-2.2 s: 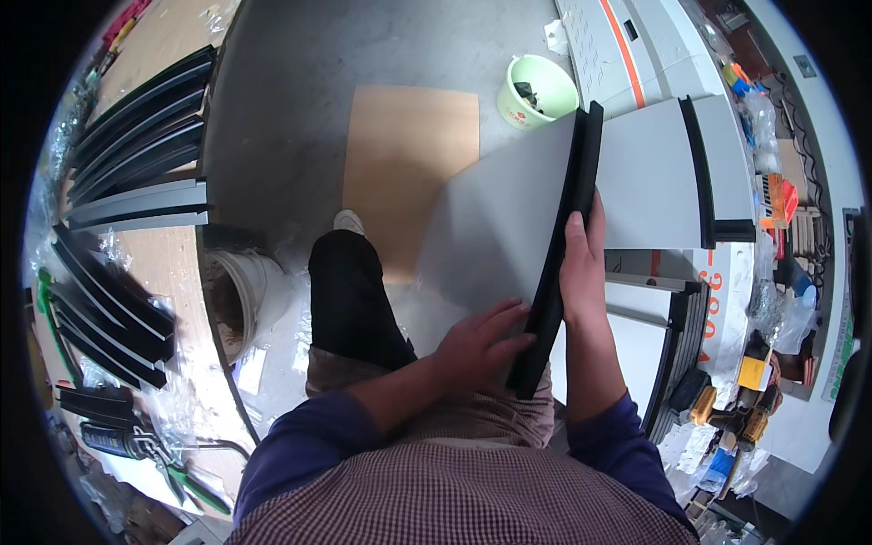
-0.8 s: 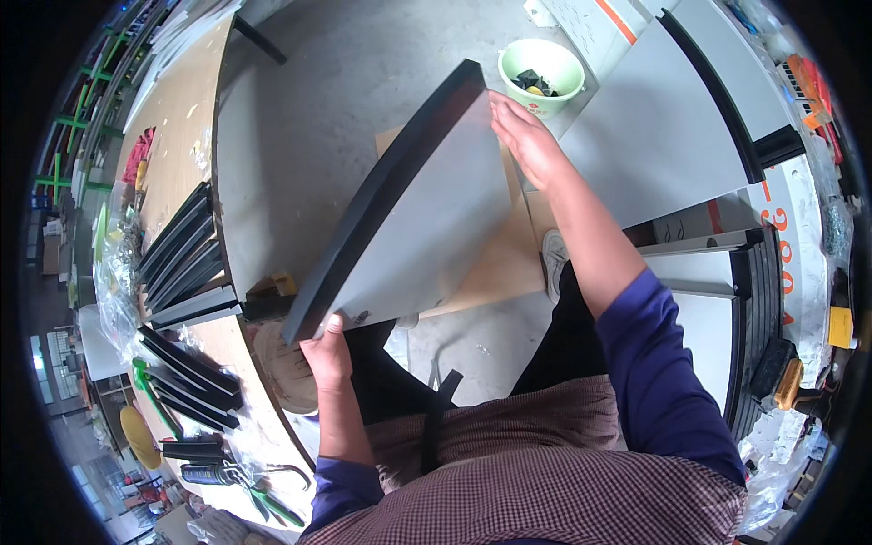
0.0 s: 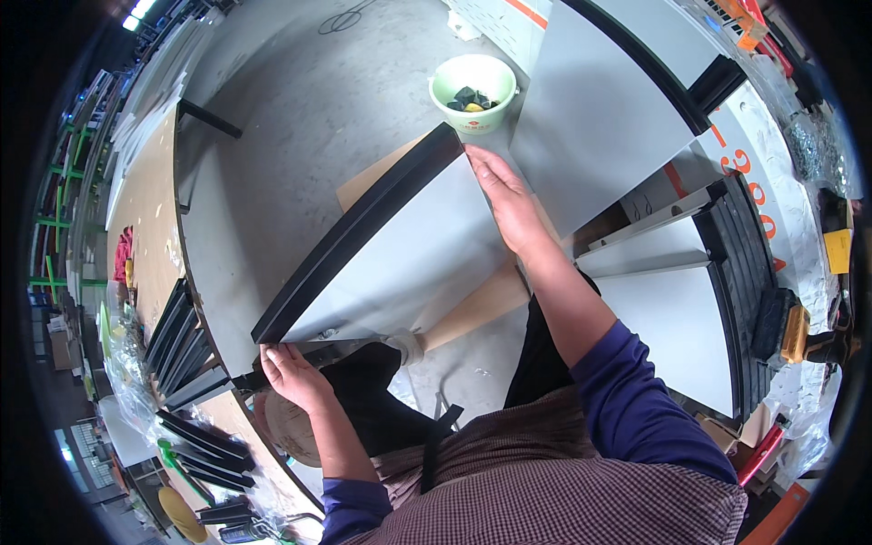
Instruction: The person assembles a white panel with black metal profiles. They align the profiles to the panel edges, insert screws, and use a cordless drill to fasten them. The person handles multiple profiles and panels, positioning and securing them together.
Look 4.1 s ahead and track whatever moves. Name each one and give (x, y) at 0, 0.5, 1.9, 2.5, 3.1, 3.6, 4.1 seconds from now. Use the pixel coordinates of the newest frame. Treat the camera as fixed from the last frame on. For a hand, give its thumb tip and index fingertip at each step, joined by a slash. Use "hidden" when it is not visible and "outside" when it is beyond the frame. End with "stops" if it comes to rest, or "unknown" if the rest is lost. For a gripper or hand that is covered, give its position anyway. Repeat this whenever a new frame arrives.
white panel with black edge profiles: (406, 259) (387, 280) (413, 276) (417, 264) (413, 294) (426, 273) (425, 281)
left hand: (268, 349)/(264, 337) (289, 350)/(279, 336) (325, 338)/(311, 332) (338, 349)/(312, 336) (319, 370)/(311, 364) (306, 400)/(291, 391) (301, 414)/(287, 406)
right hand: (480, 166)/(465, 148) (492, 160)/(484, 145) (529, 147)/(530, 128) (543, 139)/(544, 122) (524, 179)/(525, 155) (508, 212)/(502, 181) (525, 227)/(505, 188)

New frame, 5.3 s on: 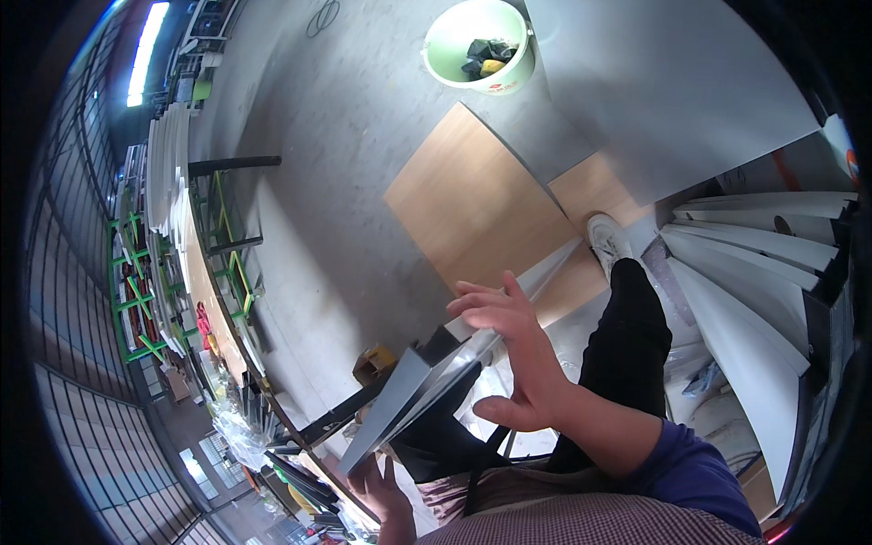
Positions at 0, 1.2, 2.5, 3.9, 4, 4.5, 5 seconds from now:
white panel with black edge profiles: (443, 371) (457, 405) (447, 386) (451, 384) (450, 395) (459, 438) (457, 375)
left hand: (370, 470)/(353, 459) (335, 475)/(368, 463) (404, 450)/(391, 441) (394, 440)/(395, 433) (380, 444)/(393, 436) (436, 509)/(438, 481) (474, 452)/(454, 411)
right hand: (470, 406)/(464, 321) (440, 417)/(474, 345) (570, 180)/(543, 157) (565, 185)/(538, 167) (551, 188)/(528, 170) (441, 243)/(437, 222) (412, 258)/(420, 240)

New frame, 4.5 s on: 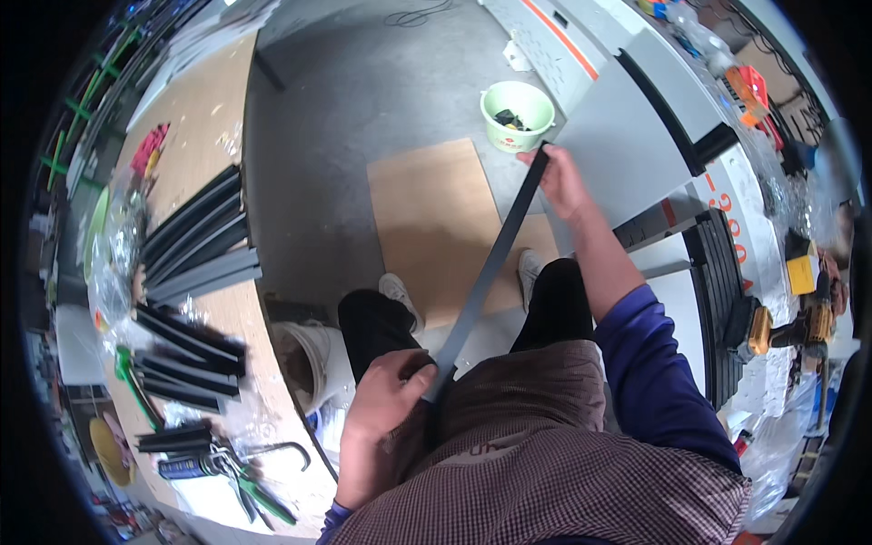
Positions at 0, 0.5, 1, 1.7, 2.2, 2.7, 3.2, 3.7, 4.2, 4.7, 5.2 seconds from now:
white panel with black edge profiles: (490, 272) (503, 226) (492, 228) (489, 253) (496, 245) (495, 244) (502, 226) (493, 240) stops
left hand: (430, 368)/(418, 350) (499, 289)/(478, 262) (482, 288)/(465, 276) (473, 281)/(454, 269) (473, 282)/(453, 265) (471, 287)/(449, 278) (506, 284)/(478, 280) (488, 285)/(461, 282) (467, 278)/(452, 278) stops
right hand: (547, 145)/(530, 145) (523, 146)/(507, 151) (512, 141)/(494, 153) (662, 266)/(635, 261) (758, 288)/(760, 286) (773, 200)/(774, 197) (795, 193)/(793, 193) (838, 227)/(836, 229) (819, 245)/(816, 247) (819, 241)/(815, 244) (802, 200)/(801, 197)

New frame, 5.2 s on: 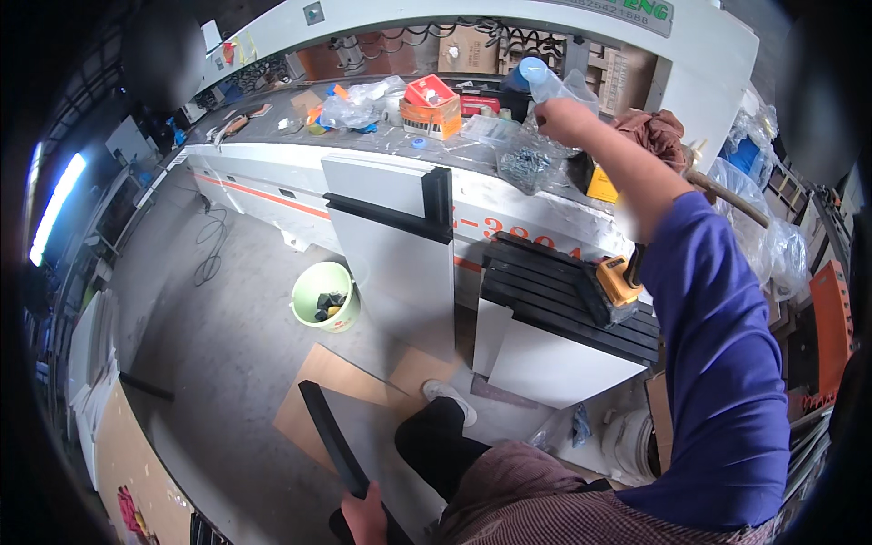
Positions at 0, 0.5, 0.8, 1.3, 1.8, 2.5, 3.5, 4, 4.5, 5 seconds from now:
left hand: (370, 484)/(362, 486) (390, 479)/(379, 490) (389, 476)/(377, 479) (393, 476)/(382, 478) (371, 487)/(361, 485) (368, 488)/(353, 482) (368, 489)/(357, 489) (371, 488)/(353, 484) (371, 488)/(359, 489) (373, 485)/(361, 484)
right hand: (545, 129)/(543, 126) (546, 138)/(546, 140) (543, 140)/(544, 142) (542, 115)/(540, 110) (595, 82)/(592, 77) (597, 150)/(600, 154) (601, 146)/(601, 151) (600, 149)/(597, 153) (602, 147)/(597, 152) (612, 143)/(604, 141)

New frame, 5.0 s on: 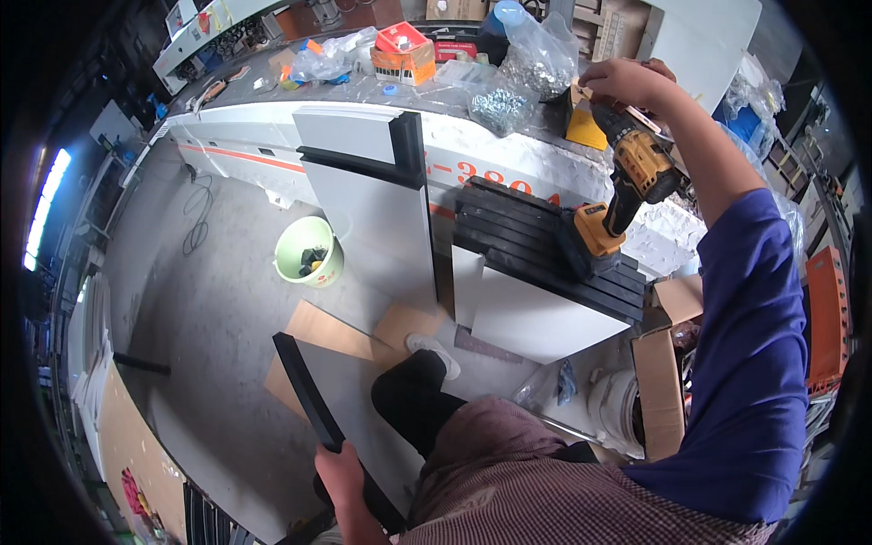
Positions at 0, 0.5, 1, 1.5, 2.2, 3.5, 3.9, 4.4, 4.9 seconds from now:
white panel with black edge profiles: (343, 399) (350, 421) (349, 427) (350, 441) (351, 449) (347, 448) (345, 454) (342, 452) (347, 446)
left hand: (345, 443)/(335, 442) (341, 440)/(334, 443) (335, 442)/(326, 439) (337, 432)/(320, 430) (348, 474)/(352, 455) (356, 478)/(357, 466) (349, 479)/(353, 464) (342, 461)/(352, 457) (341, 472)/(345, 466)
right hand: (592, 85)/(585, 85) (674, 187)/(668, 163) (626, 199)/(634, 177) (609, 237)/(626, 226) (395, 517)/(356, 507) unknown

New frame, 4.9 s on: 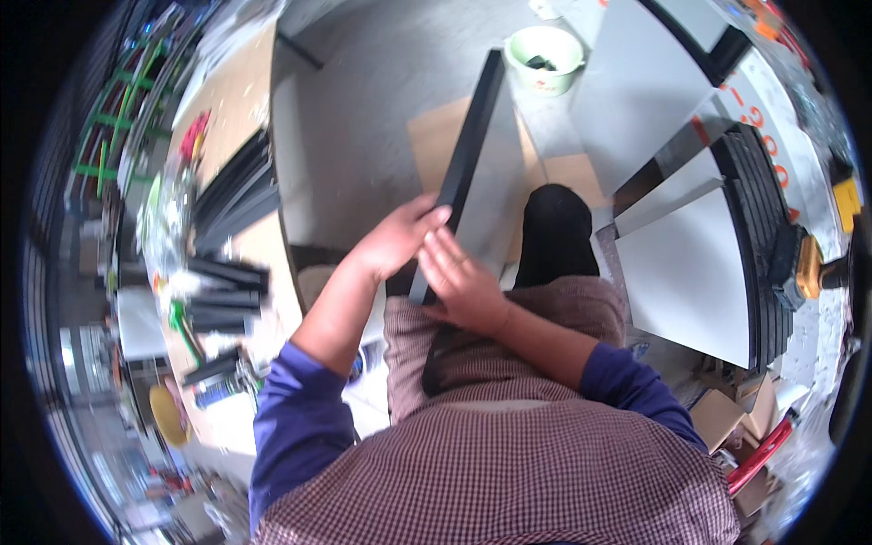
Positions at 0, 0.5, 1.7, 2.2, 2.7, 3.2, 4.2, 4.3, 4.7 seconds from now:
white panel with black edge profiles: (477, 191) (491, 155) (495, 136) (493, 144) (504, 90) (504, 88) (510, 85) (510, 86) (509, 97)
left hand: (448, 205)/(452, 208) (452, 177)/(435, 179) (474, 198)/(459, 197) (468, 212)/(450, 211) (504, 90)/(471, 72) (503, 100)/(486, 71) (502, 93)/(490, 63) stops
right hand: (428, 303)/(420, 251) (468, 183)/(479, 147) (500, 96)/(495, 73) (501, 96)/(494, 76) (496, 102)/(493, 81) (501, 98)/(492, 77) (504, 99)/(498, 75) (503, 102)/(501, 77) (496, 110)/(506, 90)

